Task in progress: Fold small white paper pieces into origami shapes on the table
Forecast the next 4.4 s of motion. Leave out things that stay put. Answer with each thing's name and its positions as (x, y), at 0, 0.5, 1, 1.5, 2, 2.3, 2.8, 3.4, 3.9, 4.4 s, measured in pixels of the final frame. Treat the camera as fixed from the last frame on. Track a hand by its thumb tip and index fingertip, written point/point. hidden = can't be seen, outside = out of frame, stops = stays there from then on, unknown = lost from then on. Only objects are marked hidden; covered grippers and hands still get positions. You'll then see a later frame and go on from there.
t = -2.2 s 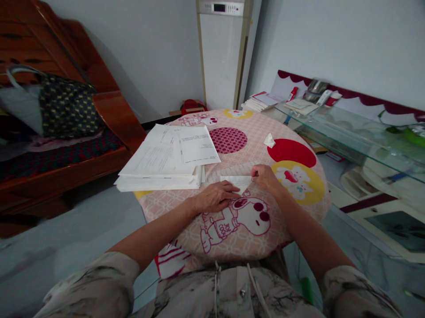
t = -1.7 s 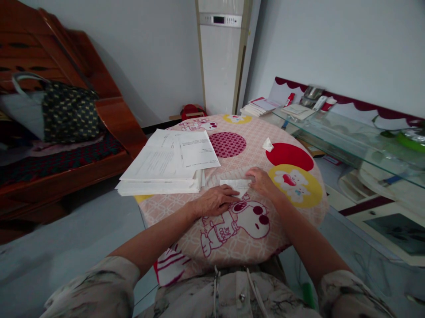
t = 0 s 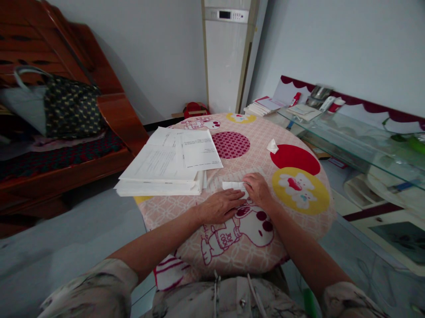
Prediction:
left hand: (237, 212)/(247, 203) (238, 212)/(247, 205) (239, 212)/(247, 205) (232, 197)/(228, 202) (228, 185)/(234, 186) (226, 187)/(231, 189) (237, 205)/(242, 199) (234, 200)/(235, 199) (227, 194)/(227, 196) (227, 194)/(225, 197)
right hand: (244, 183)/(241, 185) (246, 185)/(242, 189) (246, 191)/(244, 197) (244, 193)/(241, 197) (240, 194)/(236, 194) (243, 194)/(237, 197) (263, 180)/(258, 179) (241, 193)/(238, 197) (240, 195)/(239, 198) (246, 193)/(245, 197)

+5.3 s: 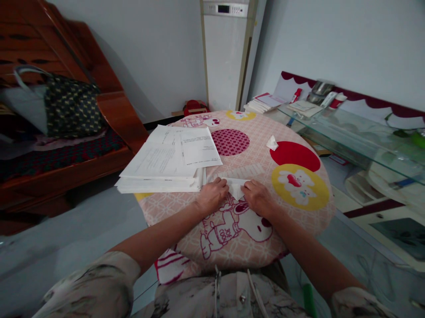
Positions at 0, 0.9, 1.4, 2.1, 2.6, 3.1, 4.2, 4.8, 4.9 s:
small folded white paper: (236, 187) (234, 184) (240, 185) (236, 188) (235, 186) (238, 188) (241, 176) (238, 185) (238, 185)
left hand: (225, 191)/(225, 194) (237, 202)/(239, 191) (237, 201)/(239, 191) (231, 182)/(231, 170) (222, 182)/(232, 168) (235, 186)/(235, 176) (235, 174)/(237, 173) (235, 196)/(234, 198) (235, 196)/(234, 198)
right hand: (244, 191)/(243, 195) (241, 186)/(239, 187) (259, 187)/(259, 186) (238, 185)/(240, 185) (239, 185)/(240, 185) (244, 181)/(243, 179) (249, 173)/(246, 177) (244, 195)/(244, 200) (244, 196)/(244, 200)

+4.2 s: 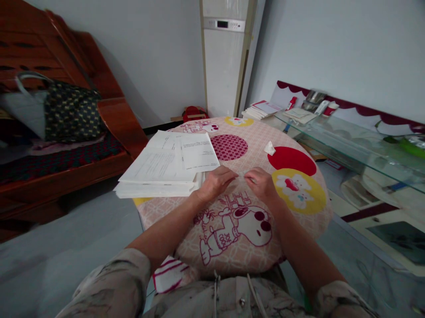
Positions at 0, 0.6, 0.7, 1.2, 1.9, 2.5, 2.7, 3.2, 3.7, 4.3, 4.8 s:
small folded white paper: (240, 180) (237, 190) stops
left hand: (234, 178)/(236, 178) (234, 200)/(233, 202) (234, 200)/(233, 202) (226, 193)/(231, 192) (224, 191)/(226, 191) (224, 191)/(226, 191) (224, 191)/(225, 191) (224, 190)/(226, 191) (224, 190)/(229, 193) (230, 205)/(236, 197) (232, 207)/(239, 197)
right hand: (247, 178)/(245, 182) (243, 199)/(243, 204) (243, 200)/(243, 205) (245, 194)/(241, 195) (246, 194)/(244, 194) (247, 193)/(245, 195) (246, 193)/(245, 195) (247, 193)/(245, 195) (246, 193)/(244, 195) (247, 193)/(244, 194) (242, 194)/(238, 195)

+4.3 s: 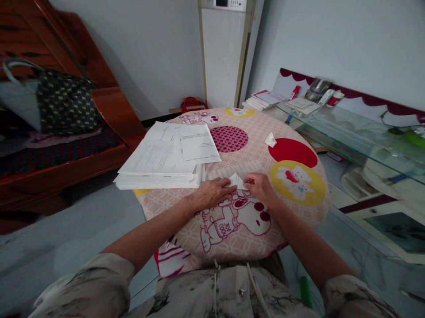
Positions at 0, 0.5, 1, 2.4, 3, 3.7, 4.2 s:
left hand: (230, 197)/(236, 189) (232, 198)/(238, 189) (231, 196)/(234, 189) (223, 194)/(218, 198) (184, 174)/(181, 170) (176, 180)/(184, 175) (177, 187)/(189, 177)
right hand: (247, 185)/(244, 186) (242, 186)/(238, 187) (241, 188)/(239, 188) stops

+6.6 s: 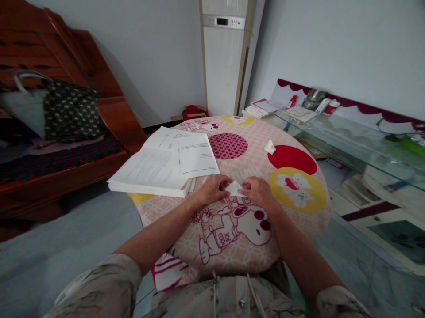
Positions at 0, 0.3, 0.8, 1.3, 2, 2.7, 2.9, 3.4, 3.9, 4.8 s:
small folded white paper: (234, 188) (236, 189) (239, 175) (235, 174) (237, 173) (234, 177) (233, 180) (235, 183) (237, 192) (237, 190)
left hand: (227, 194)/(231, 186) (228, 194)/(233, 182) (221, 165)/(219, 163) (230, 173)/(227, 176) (232, 176)/(232, 176) (232, 174)/(228, 178) (232, 175)/(227, 179) (235, 183)/(234, 184) (236, 190)/(236, 190) (239, 184)/(235, 183)
right hand: (240, 190)/(243, 189) (241, 191)/(242, 188) (249, 176)/(251, 175) (241, 179)/(244, 178) (240, 180)/(243, 184) (232, 187)/(234, 185) (235, 180)/(233, 180) (240, 179)/(238, 184) stops

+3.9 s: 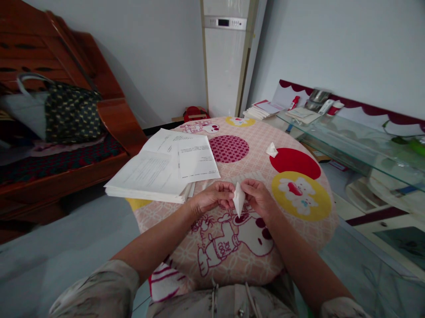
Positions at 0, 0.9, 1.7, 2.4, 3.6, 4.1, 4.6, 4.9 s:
small folded white paper: (238, 198) (238, 196) (240, 201) (237, 196) (235, 200) (235, 180) (236, 177) (241, 177)
left hand: (237, 197)/(237, 196) (240, 190)/(235, 188) (240, 190)/(233, 193) (237, 185)/(231, 192) (235, 180)/(228, 193) (232, 179)/(229, 186) (233, 181)/(231, 187) (234, 180)/(230, 189)
right hand: (242, 186)/(243, 191) (240, 184)/(243, 190) (240, 190)/(243, 192) (240, 185)/(242, 192) (236, 186)/(237, 191) (241, 180)/(236, 186) (235, 187)/(235, 192) (237, 185)/(237, 189)

